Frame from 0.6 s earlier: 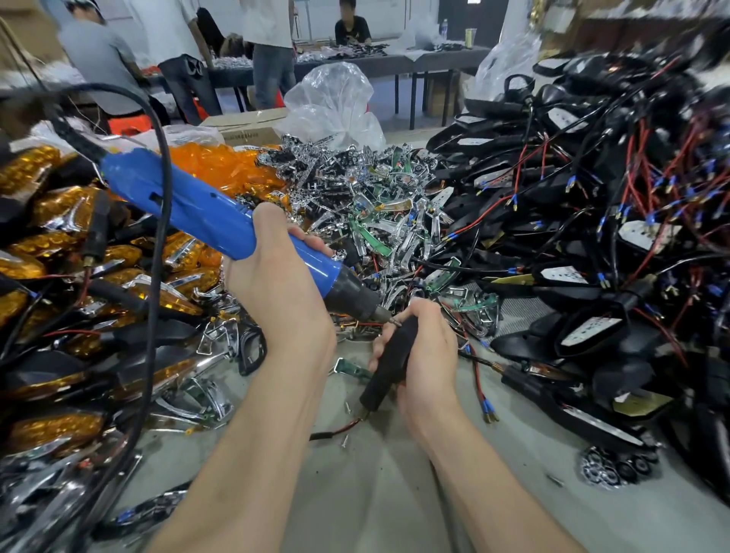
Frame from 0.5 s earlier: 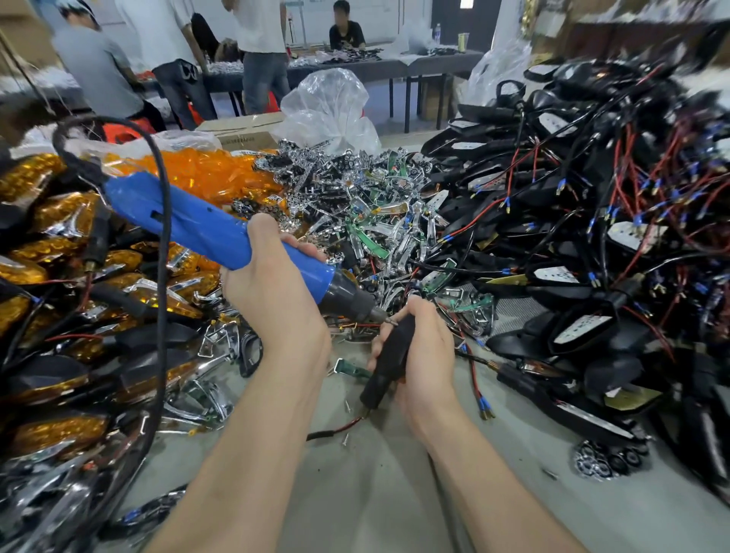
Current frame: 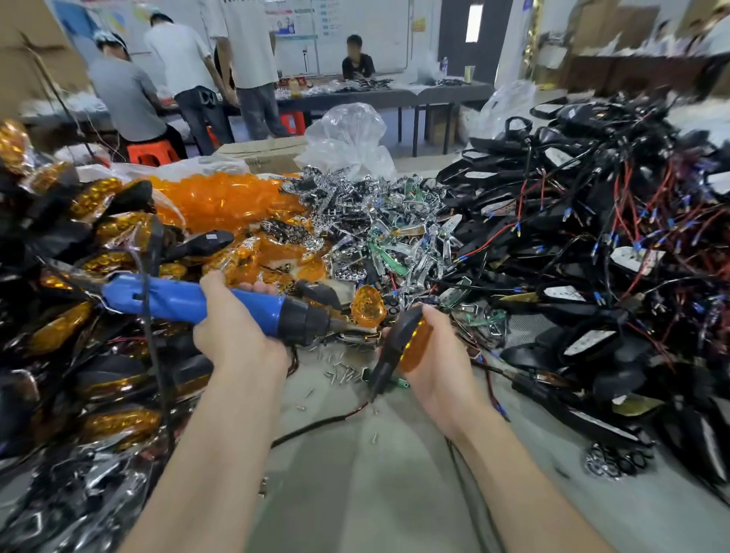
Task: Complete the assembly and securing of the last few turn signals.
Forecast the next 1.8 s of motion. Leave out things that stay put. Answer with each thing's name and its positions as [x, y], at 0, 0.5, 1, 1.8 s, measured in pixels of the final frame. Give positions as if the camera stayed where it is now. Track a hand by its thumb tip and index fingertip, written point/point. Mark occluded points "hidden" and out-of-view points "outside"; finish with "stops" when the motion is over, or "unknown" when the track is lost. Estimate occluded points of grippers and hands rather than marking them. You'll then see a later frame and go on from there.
blue electric screwdriver: [211, 304] [233, 337] [271, 330] [252, 316]
black turn signal with amber lens: [401, 345] [414, 343] [310, 286] outside
left hand: [225, 270]/[231, 286] [247, 308]/[250, 321] [277, 296]/[290, 313] outside
right hand: [418, 305]/[402, 318] [430, 301]/[412, 304] [324, 223]/[289, 231] [118, 54]/[126, 65]

